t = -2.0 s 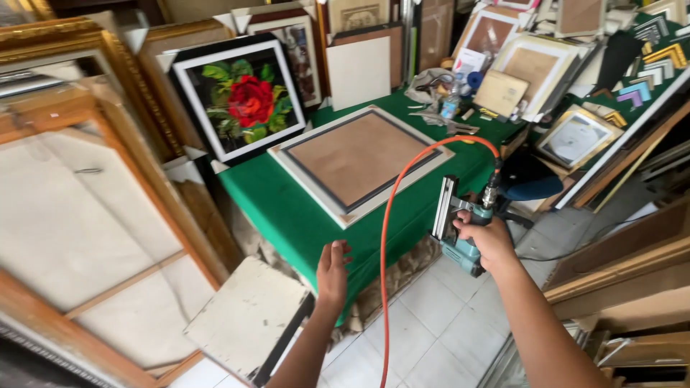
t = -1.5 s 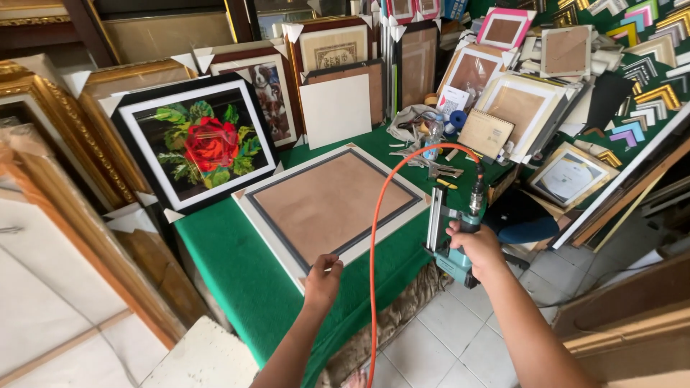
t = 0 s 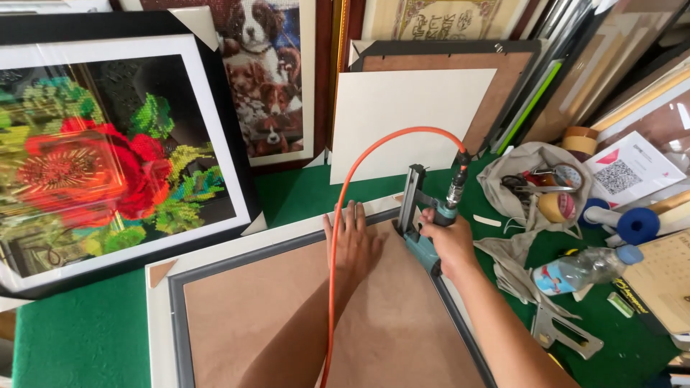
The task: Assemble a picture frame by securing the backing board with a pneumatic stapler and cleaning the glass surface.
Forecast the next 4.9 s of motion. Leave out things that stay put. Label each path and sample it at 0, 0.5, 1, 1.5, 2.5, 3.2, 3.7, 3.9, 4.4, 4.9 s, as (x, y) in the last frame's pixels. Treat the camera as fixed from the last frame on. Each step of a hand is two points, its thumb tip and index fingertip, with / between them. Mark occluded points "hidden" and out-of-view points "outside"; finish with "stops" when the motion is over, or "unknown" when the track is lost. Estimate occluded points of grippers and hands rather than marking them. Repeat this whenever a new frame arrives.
teal pneumatic stapler with orange hose: (426, 221) (414, 211) (414, 201) (416, 204) (415, 202) (429, 217) (431, 225) (435, 226) (399, 239) (328, 244)
left hand: (384, 239)/(362, 207) (379, 230)/(357, 206) (378, 232)/(357, 207) (379, 232)/(356, 206) (379, 231)/(357, 207) (380, 230)/(357, 207) (389, 237)/(392, 217) (382, 238)/(386, 219) (297, 246)/(286, 223) (287, 243)/(278, 223)
right hand: (420, 229)/(425, 220) (406, 216)/(410, 208) (403, 196)/(411, 189) (409, 200)/(413, 194) (402, 195)/(407, 193) (416, 210)/(427, 202) (421, 220)/(428, 213) (425, 222)/(431, 215) (382, 235)/(392, 229) (316, 237)/(326, 236)

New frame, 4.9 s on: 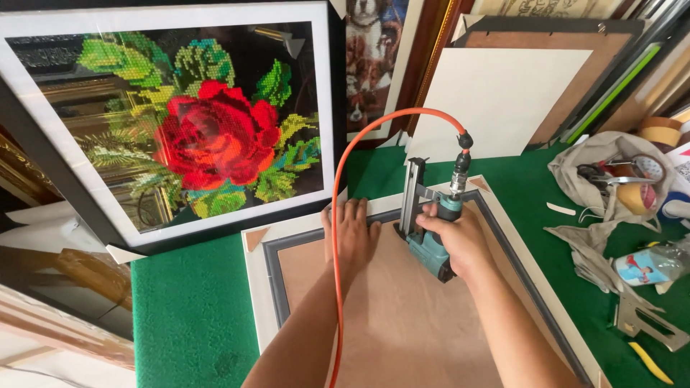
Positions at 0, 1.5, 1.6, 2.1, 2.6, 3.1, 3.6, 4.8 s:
teal pneumatic stapler with orange hose: (429, 223) (414, 221) (415, 219) (414, 212) (413, 211) (429, 224) (426, 260) (297, 255)
left hand: (378, 222)/(365, 202) (376, 225)/(365, 206) (376, 224)/(364, 205) (377, 224)/(365, 205) (376, 224)/(365, 206) (376, 223)/(366, 205) (324, 242)/(325, 218) (276, 257)/(255, 231)
right hand: (416, 216)/(426, 215) (400, 213)/(410, 214) (400, 212)/(409, 212) (399, 199)/(408, 197) (400, 198)/(408, 196) (417, 214)/(425, 213) (410, 253)/(420, 255) (284, 244)/(294, 245)

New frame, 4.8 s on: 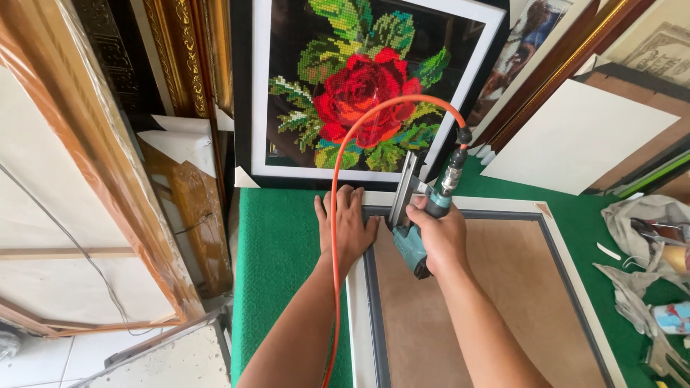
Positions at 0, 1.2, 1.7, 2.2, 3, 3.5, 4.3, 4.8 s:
teal pneumatic stapler with orange hose: (416, 219) (412, 211) (412, 207) (415, 210) (451, 244) (464, 240) (436, 218) (429, 215)
left hand: (376, 220)/(360, 193) (376, 223)/(362, 193) (376, 222)/(362, 191) (376, 222)/(363, 192) (388, 226)/(392, 224) (381, 310)/(390, 309) (399, 249)/(358, 227) (396, 249)/(357, 226)
right hand: (406, 206)/(415, 209) (405, 189)/(412, 189) (403, 186)/(410, 186) (404, 188)/(411, 189) (439, 234)/(447, 234) (461, 247)/(466, 243) (434, 226)/(431, 222) (426, 223)/(420, 216)

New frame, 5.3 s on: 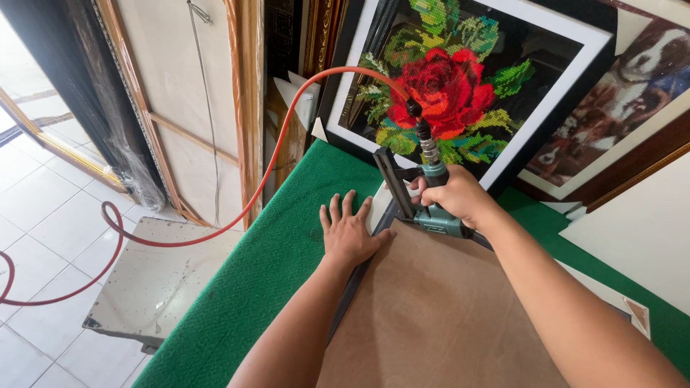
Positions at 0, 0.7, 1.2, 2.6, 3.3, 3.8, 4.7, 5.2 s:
teal pneumatic stapler with orange hose: (424, 200) (422, 200) (453, 240) (370, 346) (355, 349) (356, 343) (387, 358) (254, 300)
left hand: (393, 233)/(370, 200) (392, 233)/(370, 200) (380, 248)/(353, 210) (332, 354)/(316, 286) (334, 356)/(315, 286) (335, 357)/(317, 287) (321, 382)/(295, 330) outside
right hand: (415, 204)/(413, 195) (417, 203)/(414, 195) (444, 255)/(442, 240) (363, 380)/(359, 364) (337, 381)/(335, 366) (346, 372)/(344, 354) outside (255, 333)/(242, 324)

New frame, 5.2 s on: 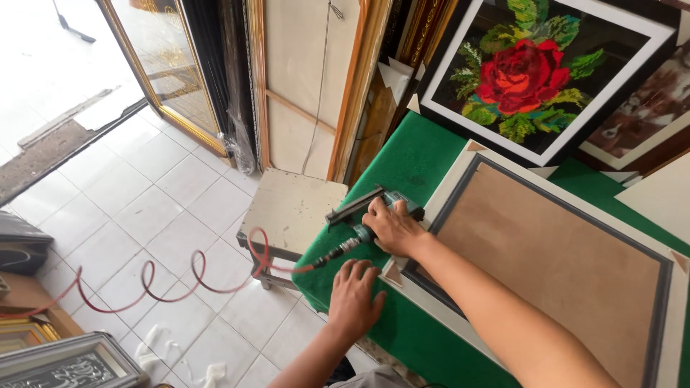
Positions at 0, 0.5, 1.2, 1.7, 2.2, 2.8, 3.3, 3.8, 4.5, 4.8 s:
teal pneumatic stapler with orange hose: (373, 216) (364, 212) (357, 209) stops
white picture frame with brown backing board: (544, 278) (544, 278) (523, 264) (535, 279) (534, 283) (557, 292) (610, 241) (653, 172) (590, 280) (575, 292)
left hand: (384, 294)/(378, 270) (396, 304)/(395, 306) (471, 315)/(449, 321) (444, 304)/(423, 328) (476, 322)/(446, 349) (479, 316)/(447, 358) (487, 243)/(428, 275) (628, 52)/(558, 3) outside/(681, 156) (675, 239)/(660, 205)
right hand: (378, 233)/(371, 225) (392, 232)/(367, 218) (499, 273)/(490, 259) (492, 236)/(488, 221) (530, 211)/(543, 183) (550, 207)/(567, 174) (674, 128)/outside outside outside outside

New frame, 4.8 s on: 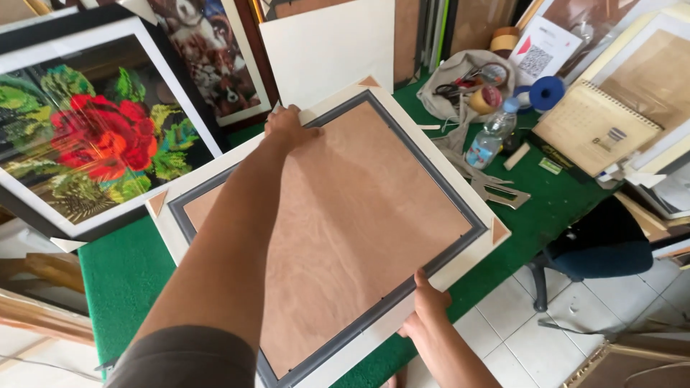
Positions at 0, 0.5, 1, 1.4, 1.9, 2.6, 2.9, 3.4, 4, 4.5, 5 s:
teal pneumatic stapler with orange hose: (145, 384) (145, 384) (145, 384) (145, 384) (145, 384) (153, 376) (154, 379) (196, 274) (369, 137) (373, 123) (366, 126)
white picture frame with brown backing board: (329, 226) (340, 235) (333, 240) (334, 240) (324, 230) stops
left hand: (324, 132)/(298, 117) (338, 150)/(316, 146) (335, 156)/(313, 149) (329, 157)/(312, 147) (279, 192)/(275, 187) outside outside (215, 346)/(223, 327) (320, 245)/(319, 224) (356, 181)/(342, 159) (353, 179)/(341, 158)
right hand: (417, 251)/(448, 275) (411, 258)/(437, 277) (410, 267)/(433, 278) (419, 263)/(442, 268) (362, 212)/(364, 209) (199, 376)/(172, 383) outside (195, 294)/(193, 284) (369, 143)/(367, 132) (369, 127)/(367, 118) (357, 127)/(358, 121)

